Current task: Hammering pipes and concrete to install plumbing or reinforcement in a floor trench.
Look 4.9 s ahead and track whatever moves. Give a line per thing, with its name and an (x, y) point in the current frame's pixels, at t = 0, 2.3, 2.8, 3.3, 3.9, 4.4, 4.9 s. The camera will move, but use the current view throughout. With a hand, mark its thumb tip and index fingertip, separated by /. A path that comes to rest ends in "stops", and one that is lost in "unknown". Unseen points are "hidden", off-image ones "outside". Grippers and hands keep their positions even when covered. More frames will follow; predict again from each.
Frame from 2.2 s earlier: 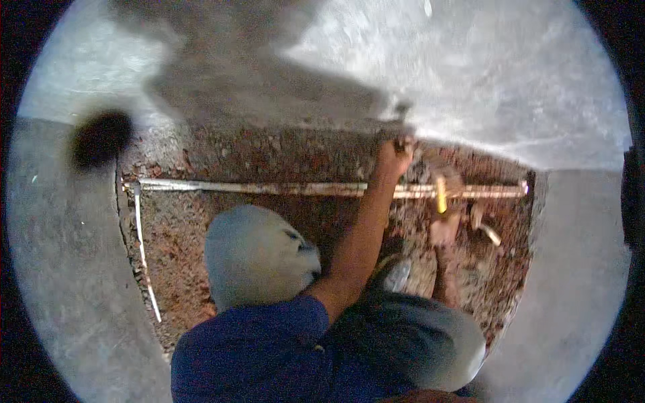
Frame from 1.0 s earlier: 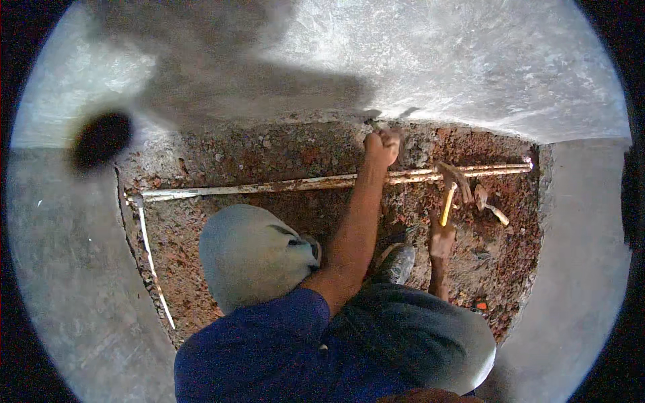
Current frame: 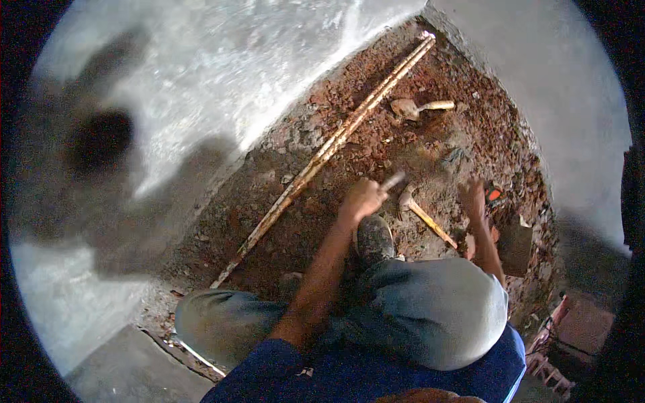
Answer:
steel chisel: (387, 185) hidden hidden hidden (452, 231) stops
wooden-handled brush: (420, 108) (369, 156) (340, 205) (326, 130) (442, 101) (388, 128) (375, 157)
pair of long dirty white pipes: (322, 156) (322, 156) (302, 181) (310, 171) (324, 156) (302, 150) (314, 149)
left hand: (388, 192)/(377, 193) (87, 177)/(63, 166) (268, 226)/(259, 216) (260, 230)/(257, 219) (236, 218)/(243, 211) (217, 219)/(227, 210) (250, 226)/(246, 221)
right hand: (463, 185)/(468, 181) (381, 192)/(376, 186) (380, 215)/(382, 203) (338, 164)/(344, 157) (428, 115)/(428, 114) (378, 151)/(384, 156) (374, 177)/(377, 173)

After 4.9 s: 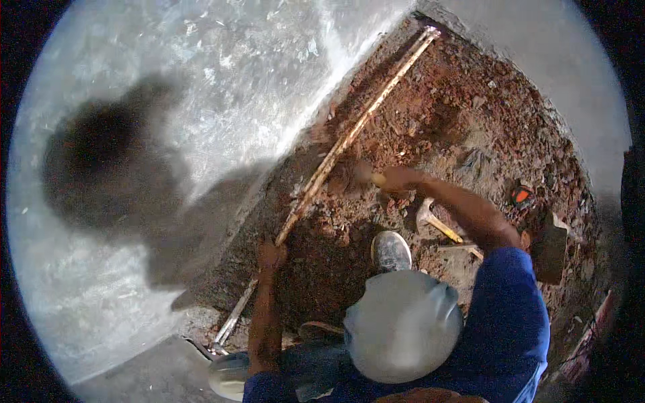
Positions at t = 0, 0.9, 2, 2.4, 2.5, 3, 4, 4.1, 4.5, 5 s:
wooden-handled brush: (371, 176) (415, 84) (395, 161) (374, 160) (390, 164) (378, 95) (452, 59) (406, 62) (422, 78) (409, 120)
pair of long dirty white pipes: (324, 170) (327, 158) (341, 165) (340, 154) (357, 151) (333, 152) (379, 135) (347, 139) (348, 136) (353, 134)
left hand: (277, 247)/(274, 242) (272, 252)/(268, 252) (287, 246)/(274, 237) (285, 247)/(274, 245) (280, 255)/(269, 252) (273, 260)/(264, 258) (287, 248)/(274, 238) (279, 255)/(264, 248) (275, 263)/(262, 256) (275, 259)/(261, 249)
right hand: (385, 191)/(389, 186) (419, 110)/(419, 103) (411, 165)/(412, 163) (406, 130)/(411, 123) (398, 139)/(404, 134) (388, 106)/(397, 109) (451, 75)/(452, 72) (429, 76)/(431, 75) (431, 101)/(434, 101) (427, 124)/(429, 123)

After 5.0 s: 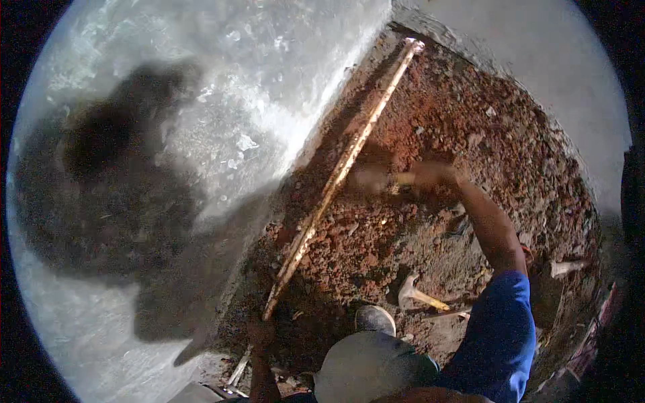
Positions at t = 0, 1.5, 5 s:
wooden-handled brush: (385, 179) (334, 176) (387, 358)
pair of long dirty white pipes: (326, 199) (304, 273) (285, 280)
left hand: (270, 324)/(256, 316) (293, 319)/(280, 307) (124, 384)/(111, 389)
right hand: (405, 183)/(409, 178) (354, 193)/(364, 187) (398, 372)/(404, 362)

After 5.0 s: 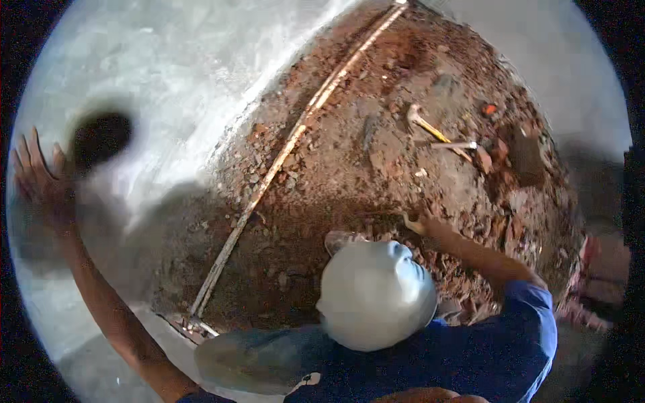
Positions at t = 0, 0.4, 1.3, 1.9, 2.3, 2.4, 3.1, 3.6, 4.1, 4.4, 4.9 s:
claw hammer with yellow handle: (430, 129) (430, 129) (430, 129) (430, 129) hidden hidden hidden (424, 123) (364, 147) (132, 239) (106, 300)
steel chisel: (453, 146) (453, 146) (363, 183) (157, 285) (164, 291) (165, 294) (146, 276) (148, 247) (165, 228) stops
wooden-handled brush: (405, 219) (453, 276) hidden hidden hidden hidden hidden hidden hidden hidden hidden
left hand: (53, 141)/(32, 125) (48, 152)/(27, 134) (244, 269)/(236, 262) (167, 260)/(180, 256) (149, 277)/(163, 277) (150, 278)/(163, 274) (138, 280)/(150, 276) (145, 248)/(144, 245) (166, 226)/(164, 223) stops
right hand: (419, 238)/(423, 228) (472, 245)/(475, 241) (367, 187)/(375, 185) (201, 312)/(201, 301) (219, 296)/(213, 288) (215, 296)/(211, 288) (349, 123)/(351, 109) (425, 137)/(431, 136) (384, 159)/(372, 158) (204, 206)/(207, 200) (162, 252)/(172, 246)

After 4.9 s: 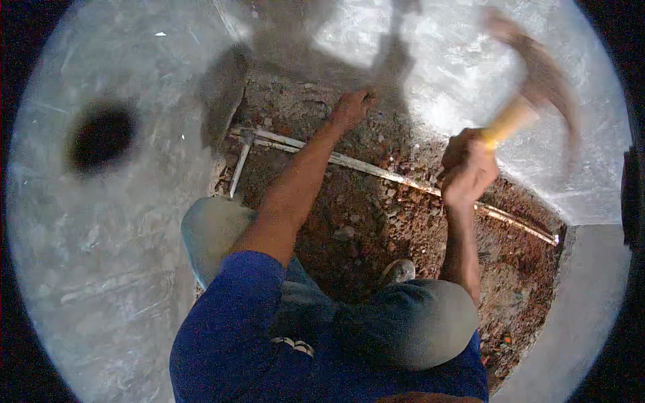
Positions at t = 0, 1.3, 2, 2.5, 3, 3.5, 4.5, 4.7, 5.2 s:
claw hammer with yellow handle: (516, 114) (410, 104) (441, 228) (441, 247) (533, 197) (419, 115) (444, 90) (373, 97) (339, 93)
steel chisel: (368, 98) (355, 107) (377, 142) (374, 110) (362, 97) (364, 86) (360, 83) (371, 88) (345, 90)
left hand: (374, 102)/(375, 95) (372, 109)/(356, 97) (401, 128)/(388, 130) (390, 109)/(378, 114) (375, 85)/(375, 98) (363, 79)/(368, 84) (365, 79)/(364, 84) (369, 79)/(367, 77) (353, 78)/(351, 78)
right hand: (462, 139)/(449, 142) (415, 132)/(417, 141) (428, 241)/(425, 248) (434, 251)/(435, 255) (503, 199)/(500, 199) (418, 138)/(418, 153) (423, 97)/(424, 110) (406, 127)/(418, 141) (392, 114)/(397, 124)

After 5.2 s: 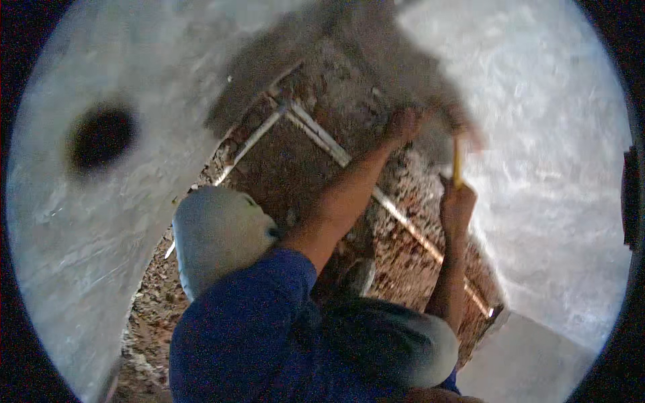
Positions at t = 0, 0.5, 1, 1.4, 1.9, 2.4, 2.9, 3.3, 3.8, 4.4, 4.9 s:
claw hammer with yellow handle: (458, 159) (500, 168) (509, 183) (458, 203) (454, 224) (469, 223) (462, 194) (423, 227) (446, 233) (533, 248) (426, 143)
steel chisel: (416, 120) (427, 129) (427, 129) (416, 151) (416, 171) (376, 94) (350, 92) (370, 151) (399, 118) (379, 147) (336, 87)
left hand: (432, 117)/(428, 113) (441, 130)/(434, 133) (434, 136)/(431, 133) (423, 150)/(413, 152) (429, 176)/(418, 181) (395, 77)/(382, 95) (366, 80)/(360, 104) (360, 137)/(364, 135) (417, 115)/(401, 125) (390, 142)/(384, 124) (346, 60)/(352, 91)
right hand: (456, 182)/(452, 191) (478, 191)/(471, 200) (476, 190)/(470, 202) (438, 217)/(435, 227) (433, 241)/(429, 247) (456, 195)/(454, 196) (445, 182)/(438, 186) (413, 245)/(410, 252) (428, 247)/(423, 255) (492, 241)/(495, 235) (421, 161)/(420, 167)

